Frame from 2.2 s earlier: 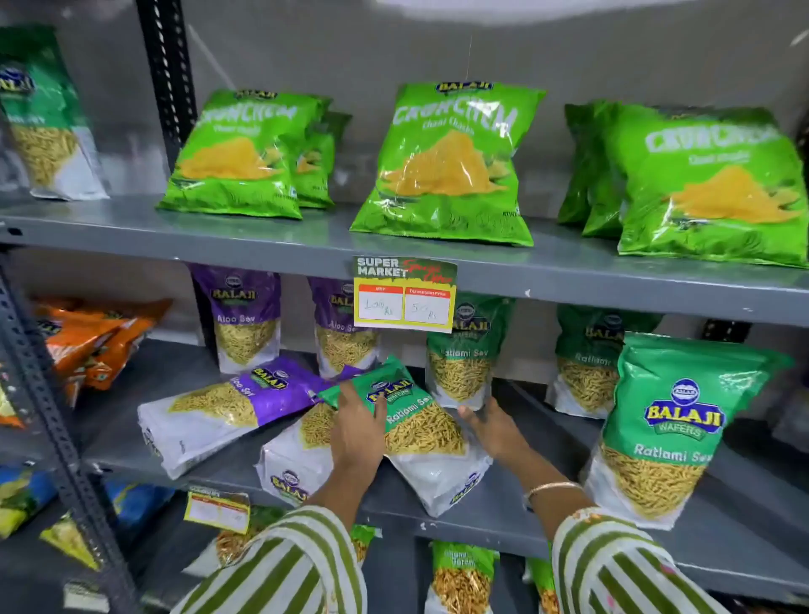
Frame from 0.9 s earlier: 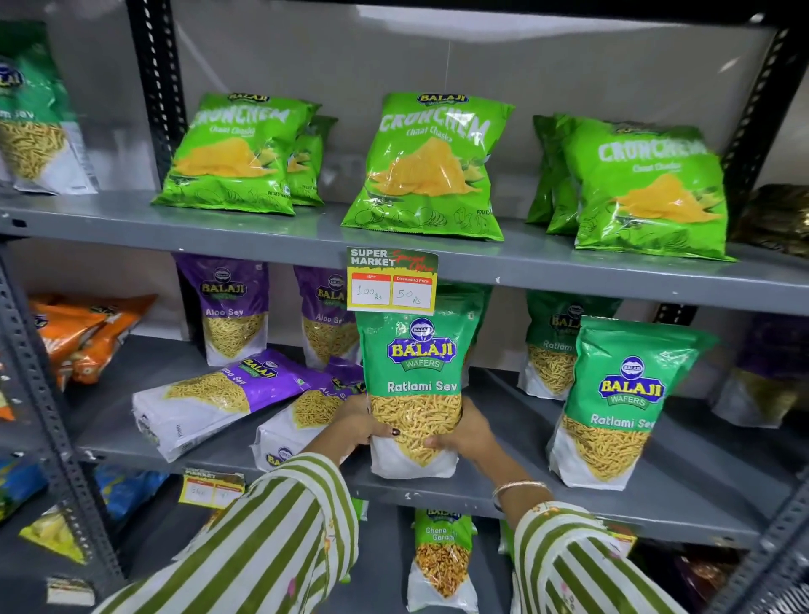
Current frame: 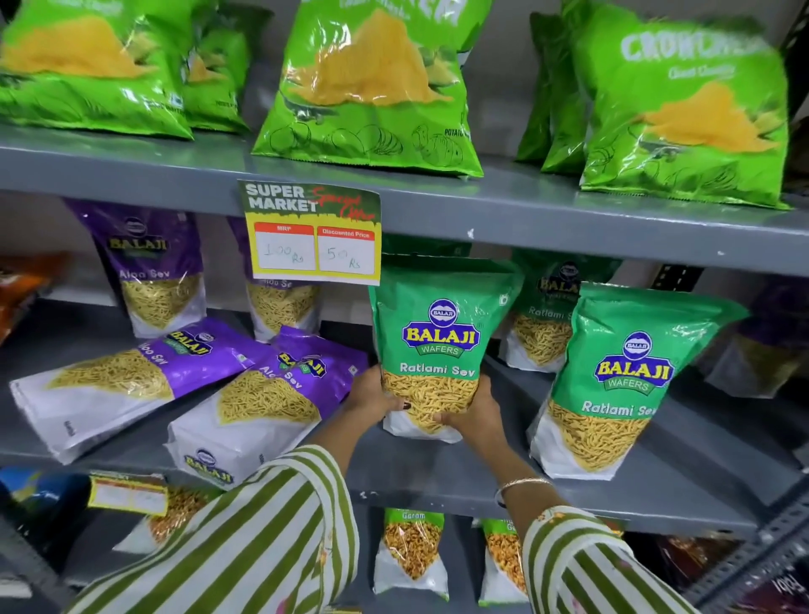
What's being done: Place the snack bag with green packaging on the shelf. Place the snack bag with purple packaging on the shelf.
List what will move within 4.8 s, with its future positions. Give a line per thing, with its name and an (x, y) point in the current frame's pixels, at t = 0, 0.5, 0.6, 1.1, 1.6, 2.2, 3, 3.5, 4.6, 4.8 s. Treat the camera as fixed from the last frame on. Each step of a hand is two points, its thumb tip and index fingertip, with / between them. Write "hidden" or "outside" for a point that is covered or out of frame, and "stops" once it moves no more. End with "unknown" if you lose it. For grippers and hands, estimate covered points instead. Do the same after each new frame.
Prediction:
purple Aloo Sev snack bag: (263, 408) (275, 407) (263, 408) (257, 407) (260, 357) (288, 334) (281, 320) stops
purple Aloo Sev snack bag: (126, 380) (126, 380) (126, 380) (126, 380) (126, 380) (126, 380) (134, 379) (137, 383) (93, 338) (81, 338)
left hand: (403, 406)/(392, 377) (249, 379)/(227, 381) (238, 391)/(223, 407) (225, 424)/(214, 433) (225, 438)/(225, 408) (263, 408)/(254, 373) (227, 392)/(208, 355) (59, 359)/(50, 367) (36, 448)/(28, 402) (27, 449)/(17, 402)
right hand: (437, 423)/(469, 390) (344, 426)/(376, 436) (298, 421)/(323, 438) (265, 429)/(274, 433) (270, 429)/(300, 400) (300, 402)/(335, 360) (302, 408)/(320, 408) (134, 385)/(148, 402) (75, 418)/(134, 369) (70, 417)/(127, 365)

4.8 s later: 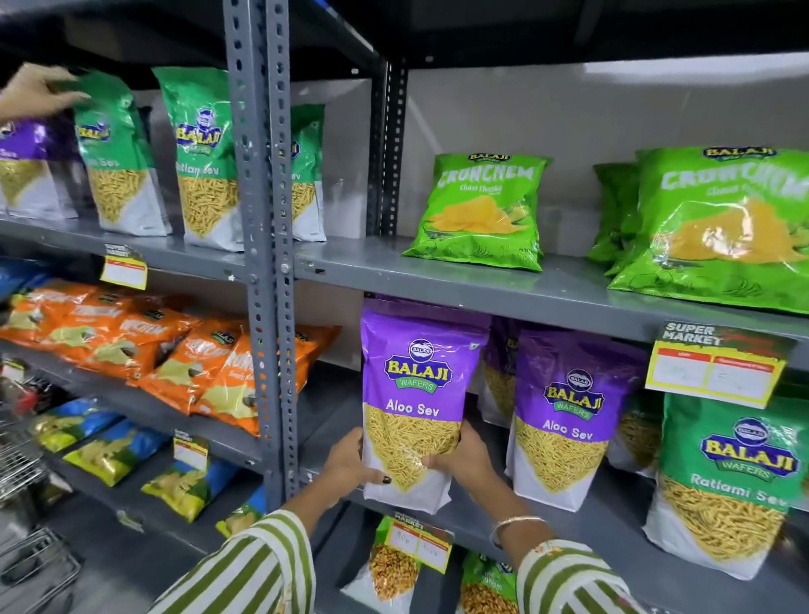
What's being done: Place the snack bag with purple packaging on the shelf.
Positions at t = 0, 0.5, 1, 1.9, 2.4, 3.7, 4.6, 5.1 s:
purple Aloo Sev snack bag: (569, 420) (569, 420) (569, 420) (569, 420) (569, 420) (550, 423) (508, 426) (506, 428)
purple Aloo Sev snack bag: (413, 403) (432, 389) (425, 393) (377, 385) (381, 384) (373, 387) stops
left hand: (388, 485)/(375, 446) (406, 455)/(396, 424) (405, 460)/(395, 428) (363, 451)/(353, 426) (351, 457)/(347, 433) (529, 479)/(499, 442) (498, 492)/(462, 456) (488, 496)/(461, 455)
right hand: (418, 466)/(440, 430) (436, 445)/(459, 417) (416, 463)/(442, 437) (380, 299)/(394, 297) (370, 447)/(396, 421) (546, 486)/(555, 461) (493, 346)/(497, 335) (530, 411)/(576, 400)

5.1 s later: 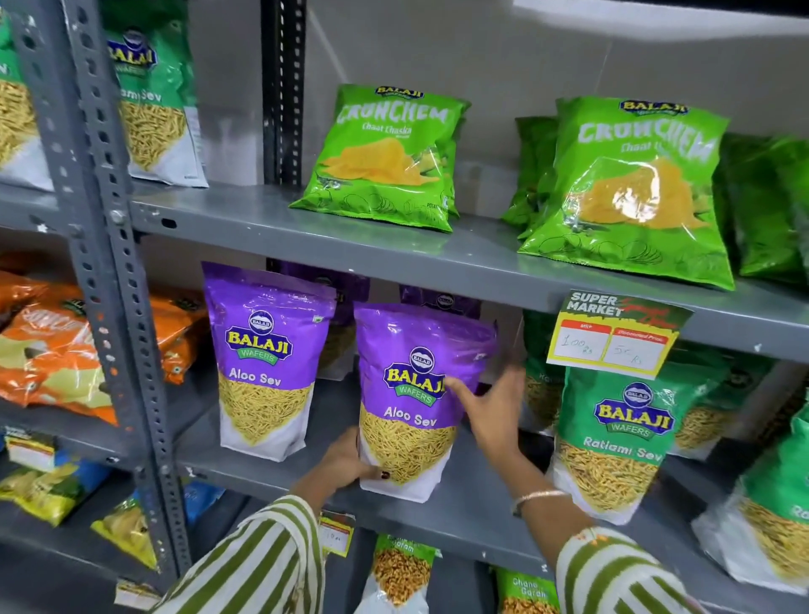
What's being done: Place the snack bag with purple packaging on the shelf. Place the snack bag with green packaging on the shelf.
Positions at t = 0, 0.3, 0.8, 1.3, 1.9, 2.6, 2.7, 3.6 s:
green Ratlami Sev snack bag: (622, 441) (622, 441) (622, 441) (757, 458) (772, 487) (781, 499) (778, 497) (725, 478)
left hand: (392, 476)/(368, 432) (376, 472)/(363, 435) (396, 474)/(346, 418) (586, 500)/(538, 447) (552, 511)/(522, 478) (556, 516)/(518, 474) (554, 515)/(517, 475) (541, 522)/(512, 483)
right hand: (436, 386)/(484, 371) (400, 481)/(426, 443) (472, 487)/(508, 472) (610, 499)/(643, 480) (583, 521)/(598, 498) (633, 364)/(615, 366) (635, 361)/(616, 359) (574, 527)/(595, 496)

